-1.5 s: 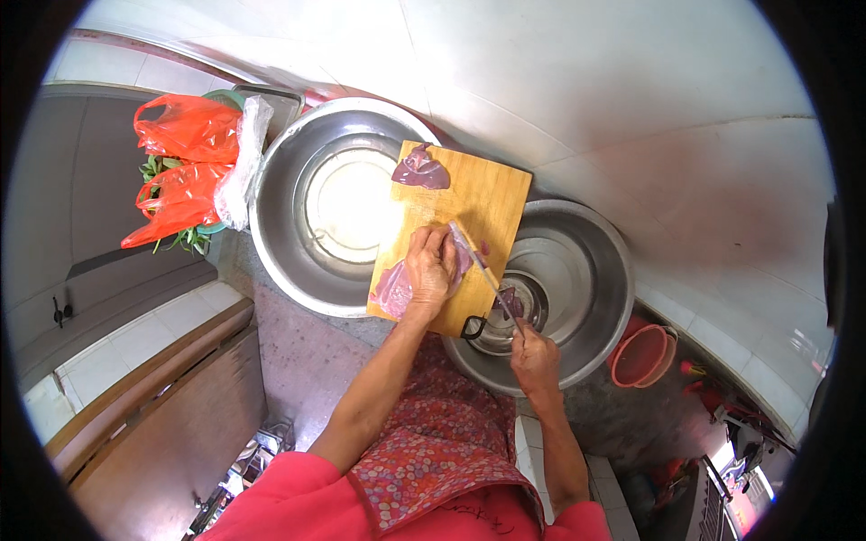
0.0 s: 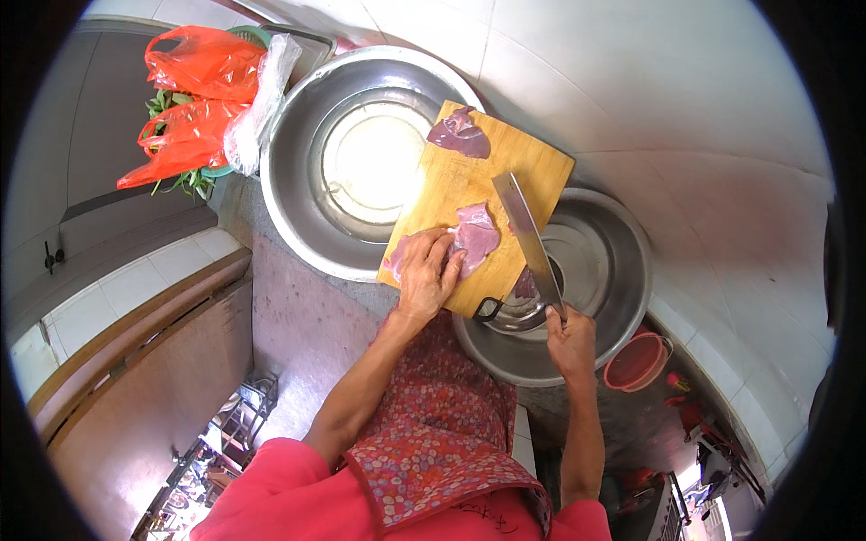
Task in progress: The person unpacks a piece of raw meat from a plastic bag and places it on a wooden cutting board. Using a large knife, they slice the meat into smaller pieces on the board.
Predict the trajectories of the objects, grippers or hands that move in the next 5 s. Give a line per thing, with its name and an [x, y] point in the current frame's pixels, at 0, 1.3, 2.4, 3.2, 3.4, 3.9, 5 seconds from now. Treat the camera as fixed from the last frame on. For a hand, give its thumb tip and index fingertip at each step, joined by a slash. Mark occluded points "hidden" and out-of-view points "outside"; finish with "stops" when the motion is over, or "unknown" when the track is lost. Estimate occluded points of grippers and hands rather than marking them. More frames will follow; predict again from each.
steel cleaver: [530, 246] [523, 261] [522, 262] [525, 262] [527, 262] [530, 262] [541, 267]
large slab of pink raw meat: [440, 249] [424, 244] [437, 242] [447, 258] [445, 260] [447, 265] [441, 257]
left hand: [459, 253]/[451, 237] [412, 229]/[437, 200] [480, 242]/[466, 207] [457, 239]/[463, 223] [456, 245]/[457, 226] [457, 256]/[461, 236] [450, 244]/[448, 219]
right hand: [551, 309]/[551, 316] [534, 322]/[535, 330] [529, 321]/[529, 323] [526, 320]/[525, 327] [527, 320]/[526, 326] [528, 320]/[527, 326] [530, 325]/[529, 335]

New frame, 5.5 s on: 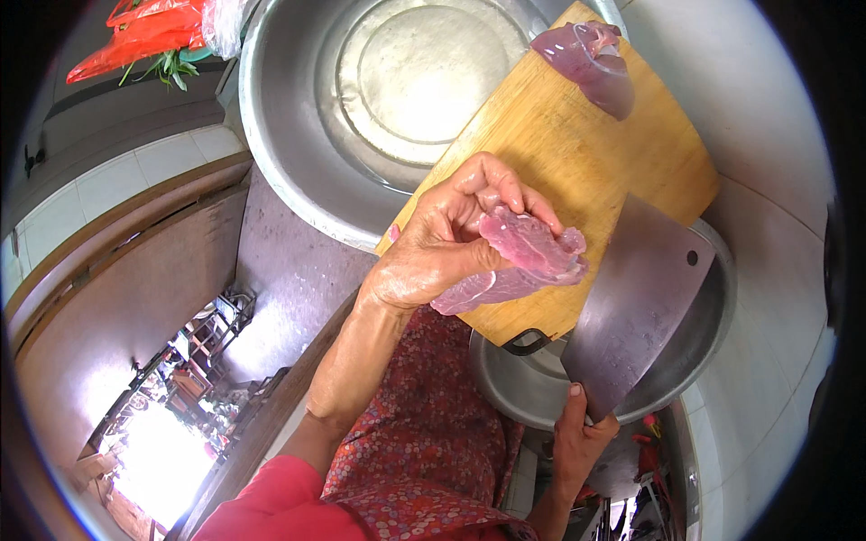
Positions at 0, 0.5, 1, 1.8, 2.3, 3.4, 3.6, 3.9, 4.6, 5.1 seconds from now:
steel cleaver: [633, 308] [620, 297] [636, 273] [614, 307] [611, 311] [621, 313] [616, 310] [584, 302] [597, 306] [569, 258]
large slab of pink raw meat: [507, 264] [501, 234] [500, 232] [500, 239] [498, 240] [489, 242] [490, 234] [485, 242] [464, 248] [455, 247]
left hand: [525, 263]/[517, 198] [577, 236]/[596, 160] [535, 264]/[551, 192] [523, 269]/[564, 217] [529, 308]/[547, 282] [555, 253]/[558, 224] [532, 225]/[524, 201] [520, 212]/[521, 188] [538, 290]/[557, 271] [538, 288]/[557, 265]
right hand: [574, 390]/[566, 401] [580, 381]/[575, 380] [619, 378]/[624, 359] [593, 403]/[593, 392] [588, 407]/[592, 391] [598, 405]/[595, 405] [594, 407]/[597, 392] [580, 407]/[588, 387] [638, 413]/[651, 383] [652, 348]/[653, 343]

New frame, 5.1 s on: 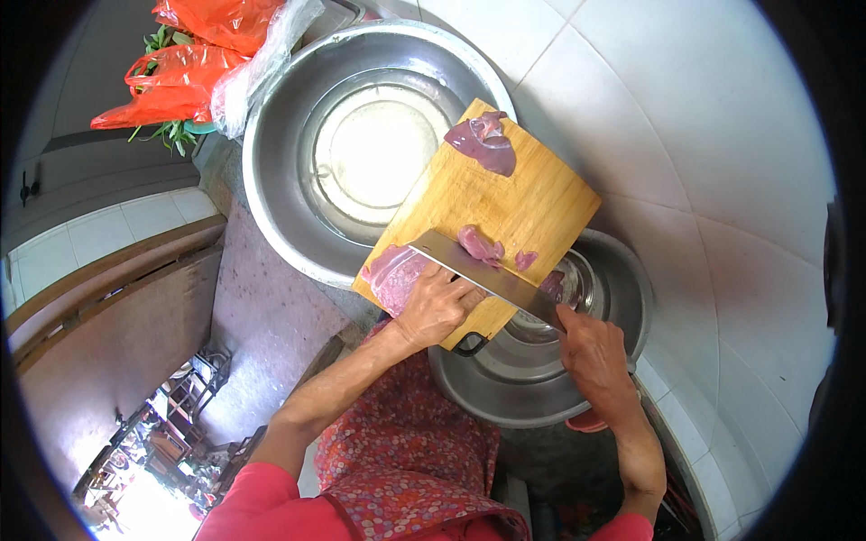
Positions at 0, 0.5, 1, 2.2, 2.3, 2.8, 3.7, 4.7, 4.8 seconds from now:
steel cleaver: [490, 279] [488, 281] [539, 295] [529, 293] [525, 306] [526, 316] [536, 276] [529, 278] [520, 276]
large slab of pink raw meat: [406, 279] [423, 283] [455, 330] stops
small chunk of pink raw meat: [479, 245] [479, 245] [498, 232] [535, 314] [548, 371] [563, 464] [550, 276] [497, 226] [498, 227]
left hand: [471, 304]/[483, 285] [474, 299]/[480, 282] [487, 248]/[479, 220] [509, 284]/[564, 228] [517, 310]/[587, 257] [529, 374]/[607, 274] [526, 283]/[522, 200] [492, 231]/[505, 189] [491, 232]/[503, 199]
right hand: [569, 332]/[568, 328] [548, 350]/[550, 335] [553, 368]/[554, 363] [523, 340]/[527, 331] [522, 340]/[525, 332] [524, 339]/[525, 333] [524, 337]/[524, 332] [516, 352]/[514, 349] [511, 354]/[512, 346]

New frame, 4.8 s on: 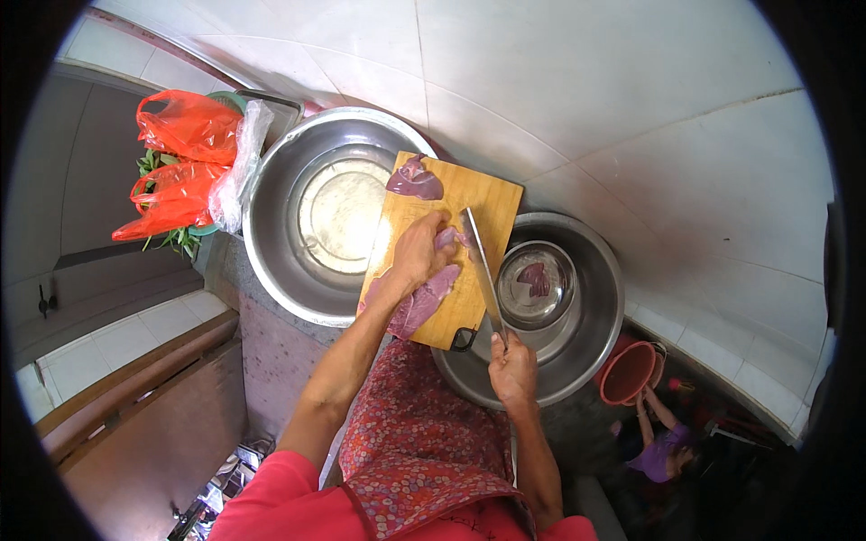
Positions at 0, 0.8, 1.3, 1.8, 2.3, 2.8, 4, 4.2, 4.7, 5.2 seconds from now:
steel cleaver: [483, 273] [483, 288] [478, 292] [469, 265] [461, 257] [482, 276] [470, 247] [475, 241] [479, 265] [504, 266]
small chunk of pink raw meat: [447, 239] [438, 238] [436, 241] [437, 240] [435, 241] [434, 242] [402, 243] [443, 252] stops
left hand: [449, 247]/[449, 219] [457, 251]/[461, 239] [456, 259]/[463, 242] [453, 259]/[457, 245] [453, 254]/[456, 242] [446, 253]/[444, 238] [407, 250]/[407, 237] [440, 260]/[448, 248] [436, 204]/[442, 197] [441, 178]/[442, 180]
right hand: [497, 337]/[499, 332] [494, 350]/[494, 349] [503, 356]/[504, 346] [494, 334]/[495, 321] [491, 322]/[493, 315] [508, 337]/[510, 331] [521, 301]/[523, 281] [516, 303]/[520, 283] [535, 314]/[540, 287] [531, 328]/[535, 317]

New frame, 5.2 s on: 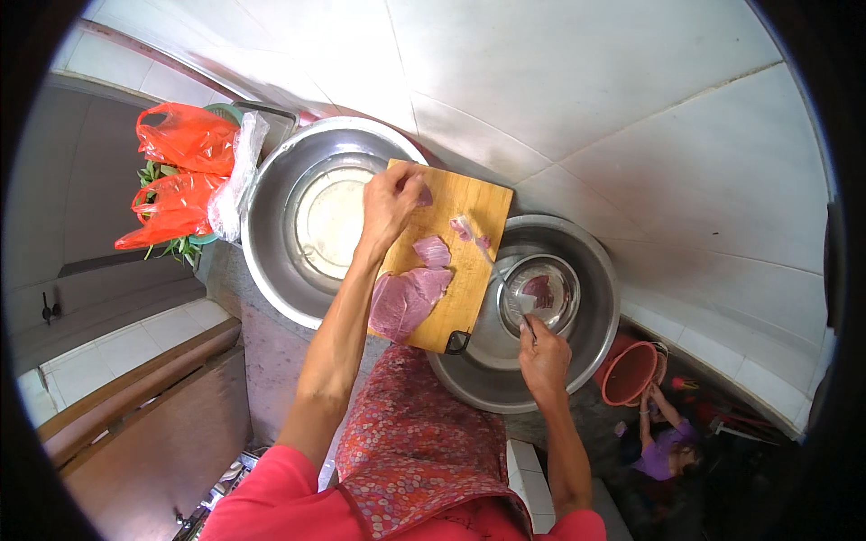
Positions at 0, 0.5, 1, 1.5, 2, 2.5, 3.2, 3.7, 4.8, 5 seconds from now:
steel cleaver: [494, 268] [478, 286] [485, 281] [470, 284] [454, 260] [453, 256] [473, 277] [456, 257] [451, 262] [473, 274]
left hand: [427, 183]/[428, 186] [440, 262]/[428, 246] [434, 255]/[434, 237] [446, 270]/[452, 250] [446, 266]/[451, 246] [446, 264]/[452, 247] [444, 268]/[446, 251] stops
right hand: [523, 329]/[527, 318] [497, 347]/[501, 342] [505, 341]/[508, 336] [511, 346]/[518, 325] [509, 326]/[511, 320] [506, 315]/[507, 307] [522, 332]/[524, 323] [509, 316]/[508, 308] [512, 314]/[512, 309] [524, 322]/[524, 318]

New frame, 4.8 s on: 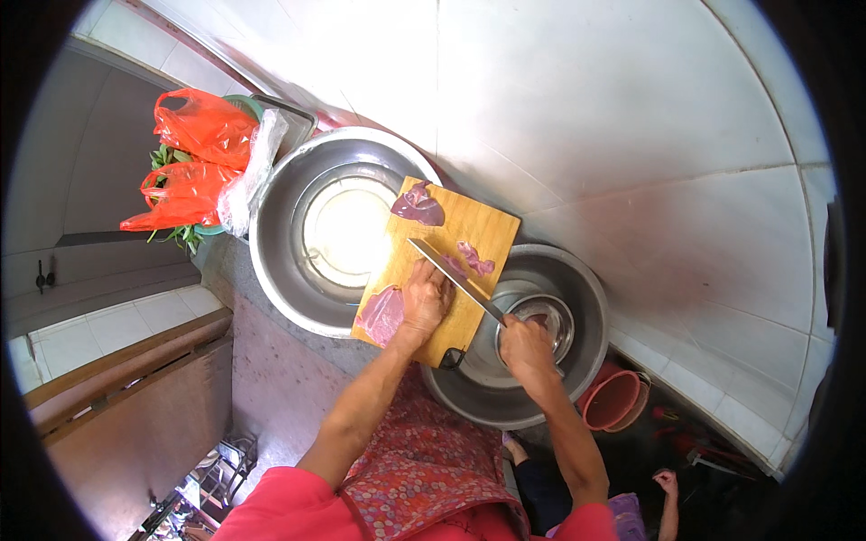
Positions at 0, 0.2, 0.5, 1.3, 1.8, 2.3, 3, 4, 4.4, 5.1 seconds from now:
steel cleaver: [457, 280] [476, 294] [464, 280] [463, 283] [443, 266] [453, 265] [470, 294] [442, 271] [485, 280] [482, 283]
left hand: [446, 283]/[451, 269] [449, 281]/[454, 267] [446, 280]/[448, 269] [446, 279]/[449, 270] [447, 278]/[448, 268] [445, 273]/[445, 266] [444, 280]/[444, 272] [442, 278]/[444, 269] [433, 268]/[434, 264] [451, 281]/[450, 276]
right hand: [510, 335]/[510, 330] [519, 344]/[519, 340] [511, 332]/[511, 328] [512, 340]/[513, 335] [497, 323]/[496, 318] [503, 316]/[503, 311] [521, 344]/[521, 336] [495, 322]/[494, 318] [519, 331]/[522, 332] [523, 333]/[525, 326]

